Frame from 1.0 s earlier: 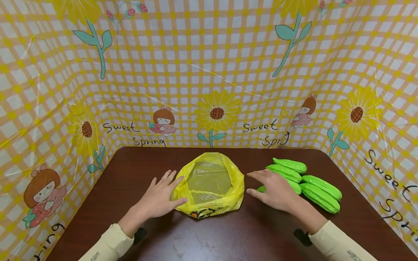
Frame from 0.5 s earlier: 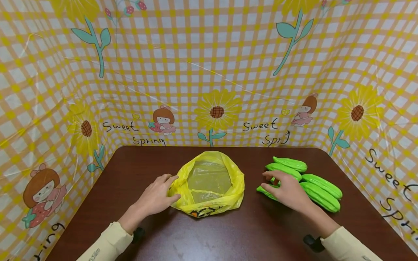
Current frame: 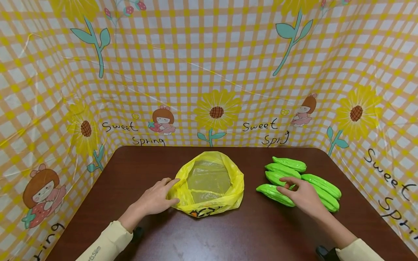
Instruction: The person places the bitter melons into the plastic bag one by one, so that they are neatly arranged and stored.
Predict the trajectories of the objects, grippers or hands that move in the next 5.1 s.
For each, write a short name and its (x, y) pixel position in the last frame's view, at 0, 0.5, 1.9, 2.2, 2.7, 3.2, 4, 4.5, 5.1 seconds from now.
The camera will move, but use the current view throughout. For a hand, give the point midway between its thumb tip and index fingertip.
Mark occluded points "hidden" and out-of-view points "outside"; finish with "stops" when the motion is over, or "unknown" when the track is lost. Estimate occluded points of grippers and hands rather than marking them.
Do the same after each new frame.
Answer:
right hand: (286, 182) (292, 188) (295, 193) stops

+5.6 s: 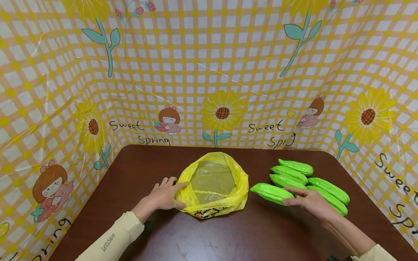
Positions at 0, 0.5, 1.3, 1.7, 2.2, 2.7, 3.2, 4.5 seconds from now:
green bitter melon: (273, 194) (263, 184) (244, 171) (235, 166) (229, 163) (223, 161) (216, 163) (212, 164)
right hand: (292, 191) (282, 181) (263, 168) (254, 164) (247, 160) (240, 159) (234, 159) (228, 161)

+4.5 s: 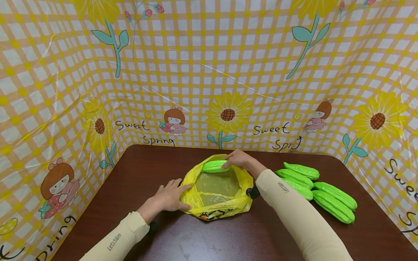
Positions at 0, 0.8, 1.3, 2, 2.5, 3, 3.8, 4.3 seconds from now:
right hand: (233, 163) (234, 165) (234, 164) (234, 163) (236, 162) (242, 163) (258, 169) (272, 172)

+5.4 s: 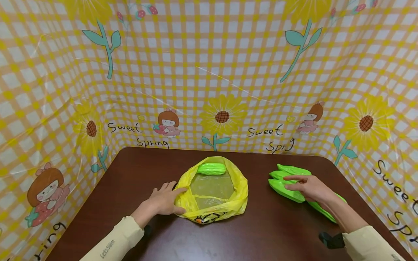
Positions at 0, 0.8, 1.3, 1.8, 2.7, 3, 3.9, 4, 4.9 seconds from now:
green bitter melon: (287, 190) (287, 190) (287, 190) (288, 190) (288, 191) (288, 191) (288, 192) (287, 191) (280, 183)
right hand: (294, 181) (303, 185) (304, 188) (304, 189) (305, 191) (304, 192) (303, 190) (303, 190) (295, 182)

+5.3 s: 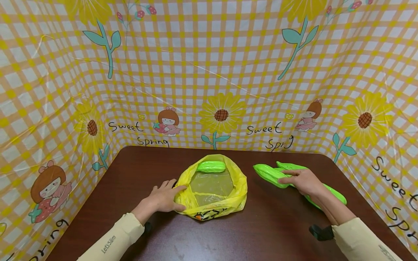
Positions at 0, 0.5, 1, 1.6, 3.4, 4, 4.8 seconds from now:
green bitter melon: (272, 175) (262, 171) (252, 165) (240, 160) (211, 173) (209, 176) (209, 176)
right hand: (288, 174) (278, 169) (269, 165) (257, 159) (227, 168) (226, 173) (226, 173)

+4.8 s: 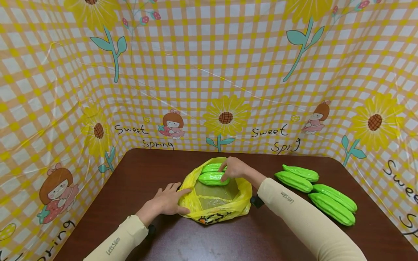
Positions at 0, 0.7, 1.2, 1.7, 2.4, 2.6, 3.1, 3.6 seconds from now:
right hand: (230, 176) (232, 175) (233, 173) (242, 171) (260, 171) (267, 172) (286, 174) (308, 180)

